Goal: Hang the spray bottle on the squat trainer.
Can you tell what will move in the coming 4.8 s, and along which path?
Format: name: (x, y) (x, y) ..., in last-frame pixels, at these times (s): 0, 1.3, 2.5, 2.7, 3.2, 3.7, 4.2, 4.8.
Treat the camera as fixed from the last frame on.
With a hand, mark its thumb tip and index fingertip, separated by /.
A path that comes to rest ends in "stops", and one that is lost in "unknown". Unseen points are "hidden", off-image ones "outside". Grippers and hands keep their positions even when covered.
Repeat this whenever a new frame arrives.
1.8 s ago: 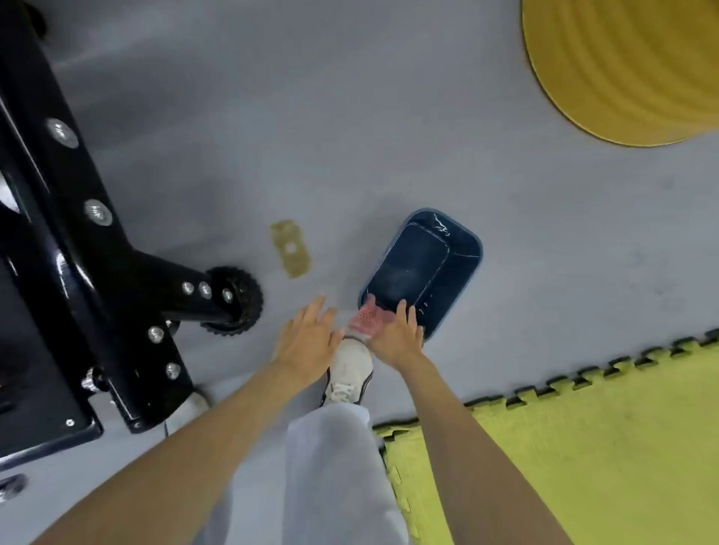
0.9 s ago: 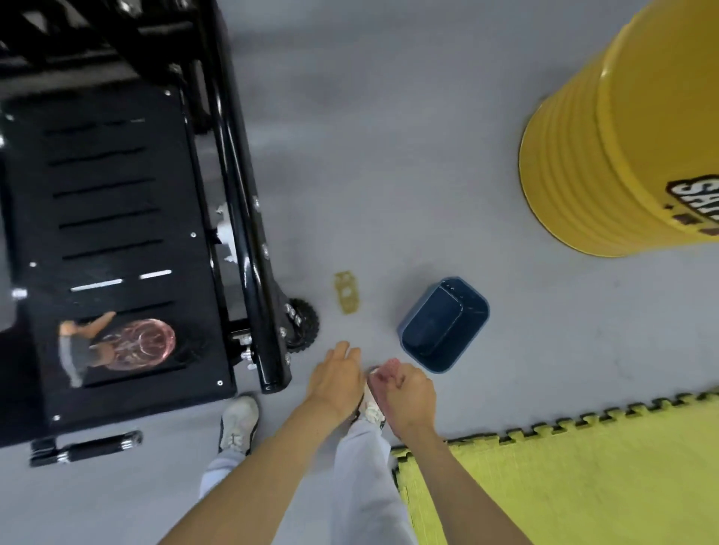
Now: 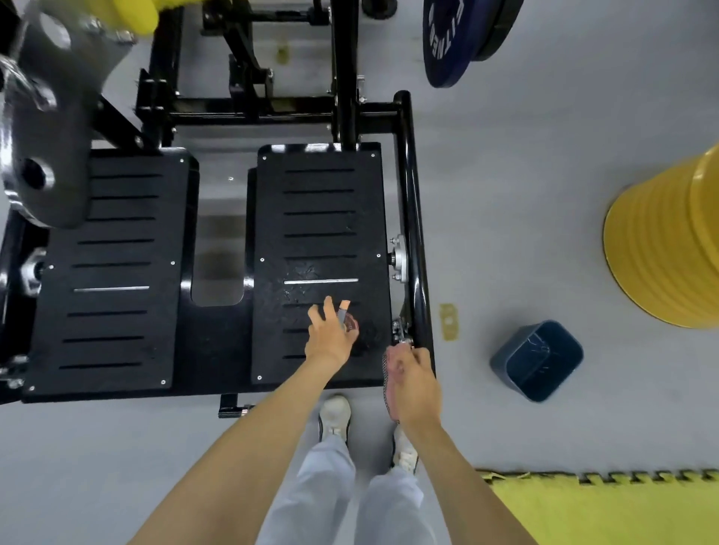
pink cleaning cloth: (393, 371) (708, 278) outside hidden hidden hidden hidden hidden
right hand: (399, 361)/(392, 353) outside unknown

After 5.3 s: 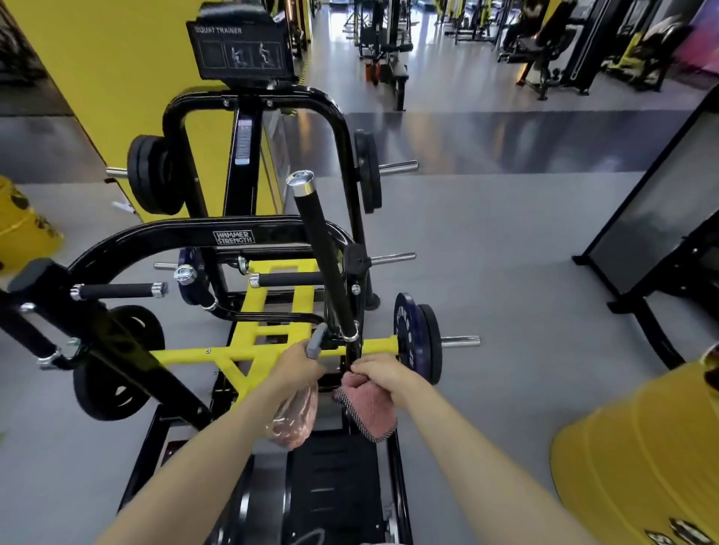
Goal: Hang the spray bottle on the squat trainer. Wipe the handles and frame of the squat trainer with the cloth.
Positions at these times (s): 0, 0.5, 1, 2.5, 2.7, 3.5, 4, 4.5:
pink transparent spray bottle: (295, 411) (281, 270) (338, 217) (347, 240) stops
pink cleaning cloth: (368, 406) (375, 344) (383, 310) (382, 320) (378, 346) (343, 349) (312, 355) (302, 353)
left hand: (321, 369)/(317, 359) (291, 244)/(281, 234) (357, 204)/(356, 190) (306, 321)/(301, 326) (356, 332)/(350, 335) (325, 323)/(327, 323) (302, 356)/(310, 325) (282, 353)/(277, 353)
right hand: (359, 376)/(352, 382) (366, 313)/(363, 317) (373, 279)/(377, 283) (386, 306)/(389, 301) (384, 334)/(379, 321) (370, 328)/(373, 331) (331, 358)/(341, 320) (324, 347)/(329, 353)

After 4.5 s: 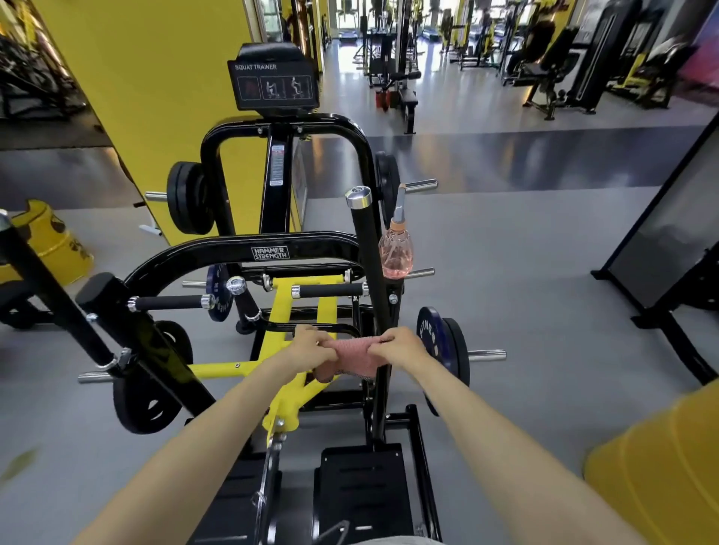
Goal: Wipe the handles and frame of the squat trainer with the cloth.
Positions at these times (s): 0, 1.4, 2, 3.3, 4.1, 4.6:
pink cleaning cloth: (352, 356) (371, 193) (380, 197) (374, 196) stops
left hand: (333, 357)/(329, 356) (352, 172)/(362, 151) (395, 193)/(385, 185) (380, 179)/(382, 173) (378, 171)/(374, 192) (366, 180)/(378, 182)
right hand: (373, 351)/(377, 356) (382, 198)/(388, 186) (380, 202)/(383, 194) (352, 223)/(363, 219) stops

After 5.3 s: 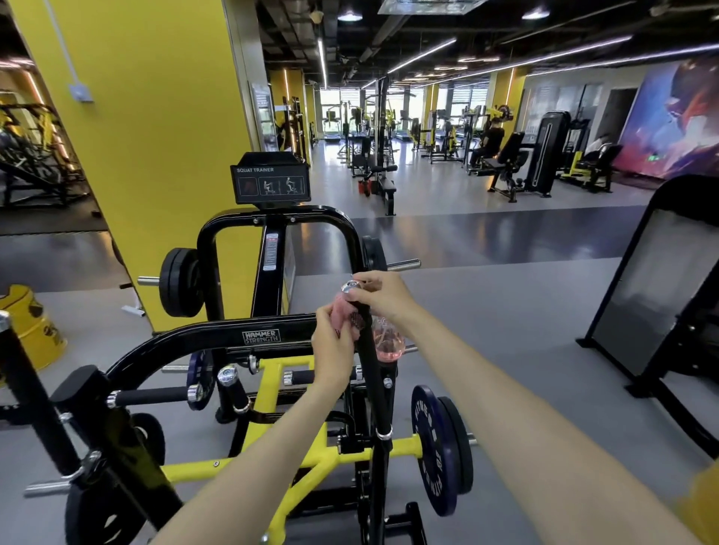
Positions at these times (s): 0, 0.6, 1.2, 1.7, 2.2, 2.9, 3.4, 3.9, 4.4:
pink cleaning cloth: (345, 314) (351, 326) (347, 295) (360, 367) (374, 421) (371, 445) (374, 435) (358, 375) (344, 316)
left hand: (345, 320)/(345, 312) (347, 336)/(352, 309) (348, 315)/(342, 292) (356, 384)/(352, 352) (372, 406)/(379, 420) (367, 432)/(355, 439) (369, 437)/(376, 420) (349, 371)/(359, 359) (340, 319)/(344, 301)

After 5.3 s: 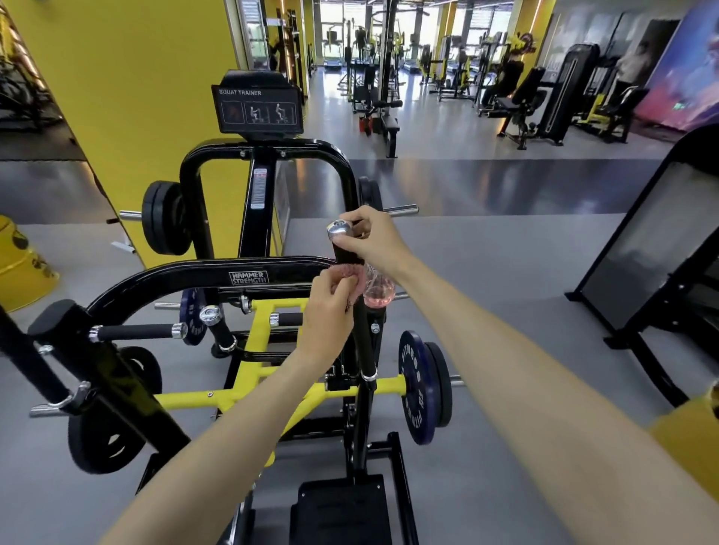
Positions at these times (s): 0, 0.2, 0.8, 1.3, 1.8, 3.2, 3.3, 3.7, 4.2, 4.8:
pink cleaning cloth: (347, 276) (353, 303) (360, 352) (367, 375) (365, 407) (313, 250) (301, 247) (321, 237) (335, 275) (375, 339)
left hand: (347, 297)/(350, 280) (355, 327)/(361, 309) (355, 381)/(371, 356) (347, 408)/(370, 374) (361, 401)/(368, 403) (310, 250)/(314, 234) (300, 250)/(294, 234) (327, 257)/(342, 229) (339, 289)/(356, 285) (363, 335)/(373, 344)
right hand: (332, 237)/(339, 222) (334, 237)/(340, 220) (338, 239)/(344, 223) (342, 242)/(348, 224) (338, 241)/(346, 224) (339, 220)/(338, 221) (351, 217)/(343, 219) (329, 240)/(337, 223) (330, 239)/(337, 219) (334, 243)/(340, 221)

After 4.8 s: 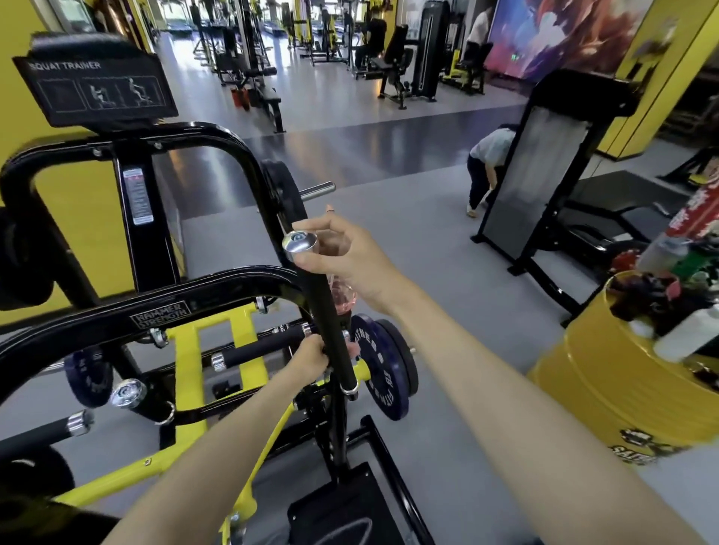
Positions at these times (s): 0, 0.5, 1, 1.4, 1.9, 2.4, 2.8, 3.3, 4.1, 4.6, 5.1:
pink cleaning cloth: (349, 348) (331, 387) (325, 353) (303, 299) (264, 219) (327, 183) (336, 242) (337, 281) (354, 354) (365, 382) (359, 384)
left hand: (334, 348)/(348, 355) (326, 384)/(333, 380) (326, 354)/(336, 350) (308, 316)/(328, 302) (262, 239)/(267, 212) (326, 193)/(306, 198) (298, 184)/(313, 200) (266, 192)/(315, 205) (263, 204)/(319, 221) (266, 202)/(317, 227) (269, 200)/(315, 230)
right hand: (294, 262)/(295, 232) (294, 264)/(291, 231) (290, 263)/(291, 233) (291, 254)/(291, 229) (321, 217)/(310, 200) (317, 178)/(314, 190) (348, 252)/(339, 245) (334, 276)/(327, 271) (363, 355)/(352, 345) (371, 378)/(366, 378) (361, 375)/(356, 375)

